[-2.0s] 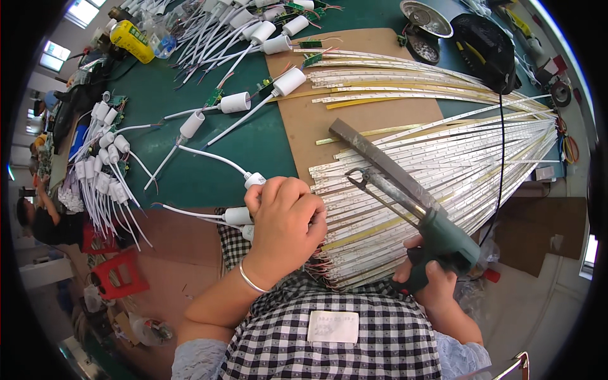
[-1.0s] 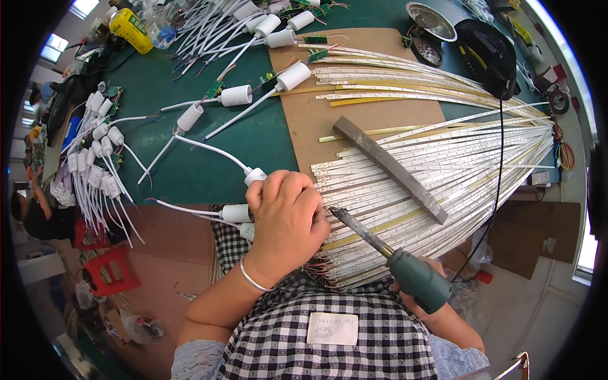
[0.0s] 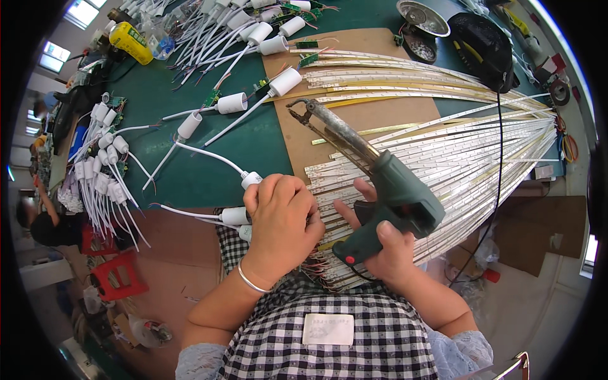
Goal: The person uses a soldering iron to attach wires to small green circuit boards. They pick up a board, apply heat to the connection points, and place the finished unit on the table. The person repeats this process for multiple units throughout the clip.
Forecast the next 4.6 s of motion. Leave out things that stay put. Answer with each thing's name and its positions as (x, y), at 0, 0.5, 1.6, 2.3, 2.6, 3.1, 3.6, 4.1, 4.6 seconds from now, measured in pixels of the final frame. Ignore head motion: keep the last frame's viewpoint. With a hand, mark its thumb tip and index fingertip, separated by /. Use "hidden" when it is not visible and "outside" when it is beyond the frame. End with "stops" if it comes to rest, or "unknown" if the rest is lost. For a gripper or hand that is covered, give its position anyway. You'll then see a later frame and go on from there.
green soldering gun: (388, 176) hidden hidden (392, 176) (435, 242) (401, 261) (399, 260) (423, 252) (422, 248)

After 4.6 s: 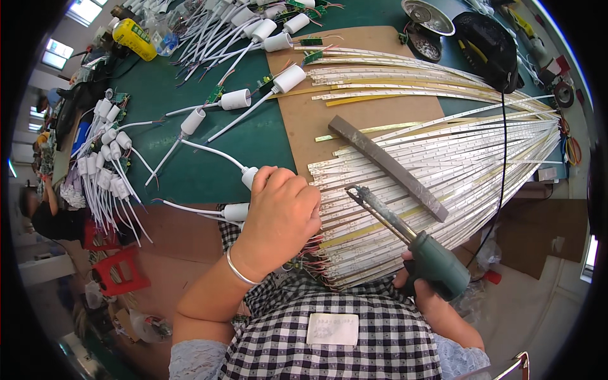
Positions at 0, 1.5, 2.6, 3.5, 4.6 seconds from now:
green soldering gun: (424, 247) (400, 260) (428, 247) (443, 238) (461, 227)
white socket with cable and green circuit board: (251, 178) (252, 176) (254, 174) (255, 190) hidden
left hand: (310, 208)/(311, 208) (311, 213)/(313, 211) (310, 212)/(312, 209) (269, 201)/(262, 184) (290, 220)/(286, 211)
right hand: (410, 283)/(407, 255) (401, 287)/(404, 260) (415, 281)/(409, 255) (436, 275)/(419, 245) (453, 265)/(441, 234)

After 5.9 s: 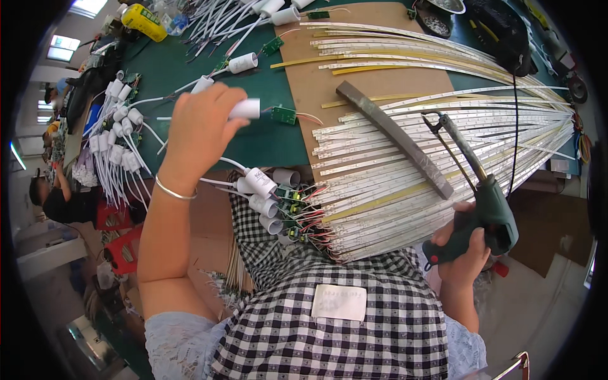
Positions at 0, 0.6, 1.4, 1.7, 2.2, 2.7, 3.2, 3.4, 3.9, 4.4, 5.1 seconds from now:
green soldering gun: (488, 195) (479, 190) (453, 209) (435, 224) (415, 235) (404, 231) (410, 234) (405, 233) (422, 229) (401, 137) (400, 142)
white socket with cable and green circuit board: (244, 108) (229, 133) (229, 145) (237, 157) stops
left hand: (241, 122)/(240, 95) (294, 134)/(295, 122) (298, 153)/(298, 149) (304, 183)/(303, 180) (310, 181)/(305, 182) stops
right hand: (482, 229)/(468, 201) (472, 230)/(455, 200) (442, 249)/(432, 212) (432, 263)/(420, 231) (407, 266)/(416, 234) (403, 262)/(413, 230) (398, 267)/(409, 236) (397, 267)/(404, 242) (404, 267)/(411, 232) (394, 190)/(389, 137) (385, 193)/(381, 143)

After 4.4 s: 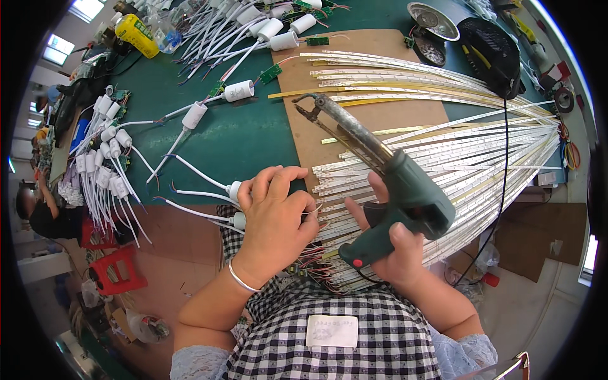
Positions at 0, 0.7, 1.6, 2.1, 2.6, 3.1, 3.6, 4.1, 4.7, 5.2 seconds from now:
green soldering gun: (401, 174) (399, 178) (434, 244) (403, 262) (430, 252) (441, 245) (450, 238) (453, 238) (431, 243) (409, 253)
white socket with cable and green circuit board: (236, 191) (236, 193) (238, 193) (238, 192) (239, 192) (237, 194) (231, 213) stops
white socket with cable and green circuit board: (239, 91) (239, 91) (239, 91) (239, 91) (239, 91) (239, 91) (239, 91) (230, 91) (249, 162) (249, 164)
left hand: (306, 217)/(305, 214) (309, 214)/(309, 211) (315, 212)/(311, 214) (313, 213)/(312, 214) (313, 214)/(312, 213) (316, 213)/(314, 211) (275, 169)/(260, 157) (291, 61)/(283, 57) (303, 211)/(300, 208) (299, 213)/(296, 213)
right hand: (396, 228)/(388, 172) (387, 231)/(379, 178) (417, 282)/(407, 248) (401, 285)/(405, 267) (416, 279)/(414, 254) (426, 279)/(422, 245) (435, 274)/(428, 240) (435, 277)/(428, 242) (421, 281)/(412, 251) (401, 289)/(401, 258)

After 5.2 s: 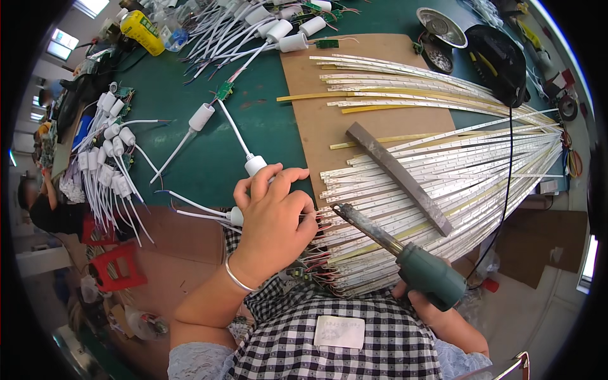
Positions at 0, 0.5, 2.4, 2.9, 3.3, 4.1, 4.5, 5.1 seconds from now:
green soldering gun: (413, 259) (405, 259) (405, 261) (397, 260) (437, 241) (403, 183) (400, 183) (396, 183)
right hand: (404, 294)/(404, 263) (399, 290)/(408, 262) (391, 298)/(401, 267) (390, 295)/(394, 274) (417, 283)/(418, 242) (390, 235)/(390, 171) (383, 234)/(386, 174) (379, 233)/(389, 170)

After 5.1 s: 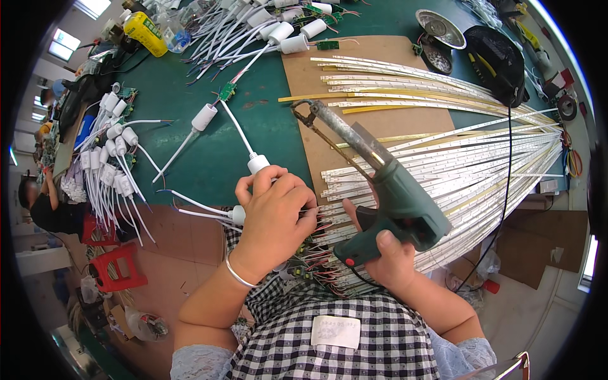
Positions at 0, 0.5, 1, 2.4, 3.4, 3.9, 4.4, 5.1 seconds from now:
green soldering gun: (395, 181) (415, 187) (405, 256) (413, 259) (401, 257) (398, 256) (398, 257) (402, 260)
right hand: (379, 231)/(389, 170) (400, 243)/(394, 191) (394, 297)/(397, 275) (400, 295)/(404, 274) (403, 287)/(405, 262) (392, 296)/(393, 274) (394, 294)/(395, 272) (395, 295)/(400, 269)

